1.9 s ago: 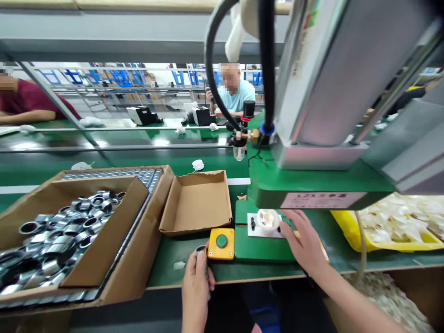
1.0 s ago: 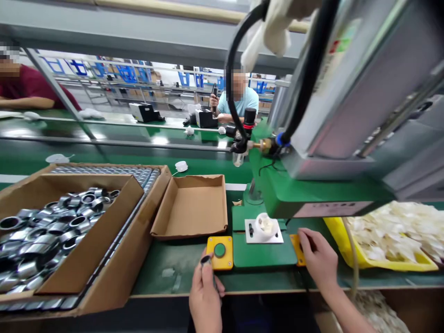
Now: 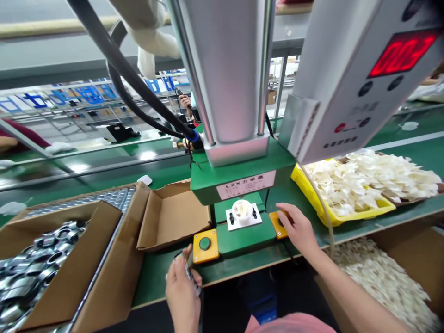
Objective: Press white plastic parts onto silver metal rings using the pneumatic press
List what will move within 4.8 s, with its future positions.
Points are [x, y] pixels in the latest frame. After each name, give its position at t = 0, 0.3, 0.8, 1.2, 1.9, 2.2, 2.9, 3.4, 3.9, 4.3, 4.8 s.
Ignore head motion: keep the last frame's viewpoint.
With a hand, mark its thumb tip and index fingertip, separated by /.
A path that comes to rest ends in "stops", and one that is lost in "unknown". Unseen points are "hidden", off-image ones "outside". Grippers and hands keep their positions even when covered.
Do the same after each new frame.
stack of silver metal rings: [191, 277] [194, 270] [207, 260] [200, 259] [225, 238] [240, 227] [243, 219] [218, 258] [209, 267] [201, 258] [194, 256]
white plastic impeller: [242, 210] [242, 210] [242, 210] [242, 210] [251, 213] [345, 186] hidden hidden [269, 207] hidden hidden
left hand: [181, 260]/[188, 250] [199, 264]/[196, 254] [212, 262]/[207, 244] [207, 259]/[203, 249] unknown
right hand: [283, 215]/[279, 209] [296, 238]/[290, 221] [285, 235]/[279, 220] [285, 233]/[280, 225] [249, 217]/[246, 209] [333, 183]/[329, 184] [331, 167]/[331, 172] [251, 201]/[247, 205] [260, 204]/[256, 199] [289, 232]/[281, 223] [286, 227]/[280, 220]

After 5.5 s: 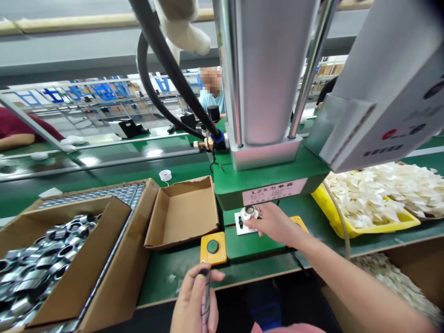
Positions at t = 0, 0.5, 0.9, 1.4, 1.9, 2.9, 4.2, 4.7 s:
stack of silver metal rings: [205, 298] [211, 298] [199, 314] [221, 285] [253, 223] [222, 272] [209, 260] [227, 263]
white plastic impeller: [249, 213] [237, 228] [190, 219] [168, 235] stops
left hand: [205, 272]/[208, 267] [209, 276]/[215, 272] [194, 292]/[203, 285] [225, 267]/[226, 254] [252, 200]/[255, 206] [216, 239]/[224, 242] [217, 254]/[213, 248] [228, 245]/[229, 237]
right hand: [248, 221]/[246, 219] [231, 247]/[222, 218] [188, 220]/[182, 204] [322, 209]/[317, 203] [360, 178]/[353, 178] [259, 217]/[250, 214] [297, 238]/[292, 229] [240, 202]/[239, 191]

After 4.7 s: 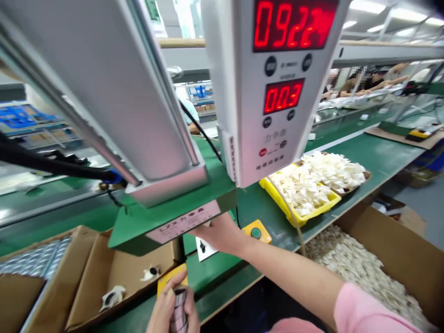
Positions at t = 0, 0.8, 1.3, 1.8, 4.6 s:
stack of silver metal rings: [180, 311] [204, 248] [184, 277] [161, 328] [201, 250]
white plastic impeller: hidden hidden [254, 195] [213, 234] [120, 277]
left hand: [177, 289]/[184, 275] [199, 224]/[204, 226] [180, 250]/[183, 246] [159, 288]/[164, 285] [199, 231]/[200, 223]
right hand: [186, 233]/[187, 219] [270, 178]/[271, 174] [258, 198]/[254, 189] [213, 237]/[206, 236] [308, 172]/[312, 175]

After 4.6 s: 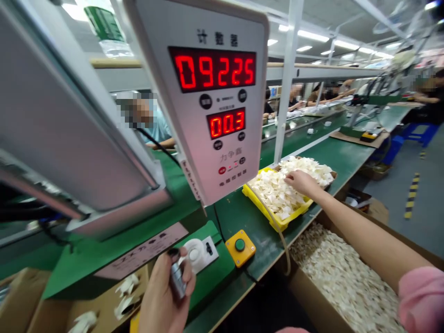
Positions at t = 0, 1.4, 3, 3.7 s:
stack of silver metal rings: [178, 276] hidden [171, 279] [166, 276]
white plastic impeller: [288, 179] [192, 258] stops
left hand: [175, 255]/[177, 245] outside/[149, 332] [188, 266]/[181, 254] [181, 256]/[179, 254]
right hand: [285, 178]/[289, 180] [224, 251]/[216, 246] [268, 186]/[270, 184] [206, 238]/[201, 240]

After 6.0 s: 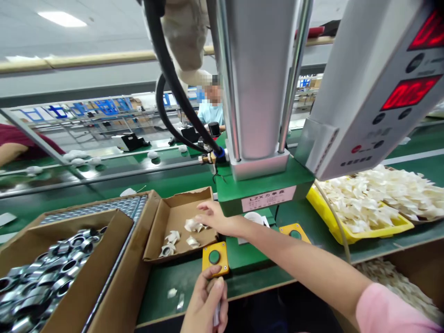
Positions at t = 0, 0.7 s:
left hand: [224, 277]/[222, 269] [264, 204]/[254, 217]
right hand: [197, 219]/[197, 215] [340, 201]/[333, 201]

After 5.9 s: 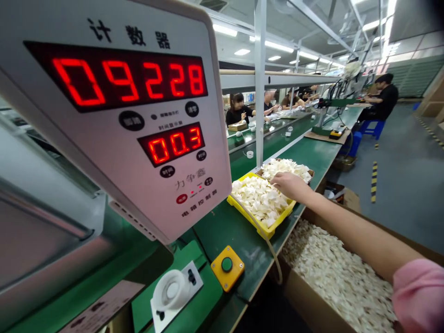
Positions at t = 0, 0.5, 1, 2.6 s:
white plastic impeller: hidden [271, 175] [185, 269] [170, 286]

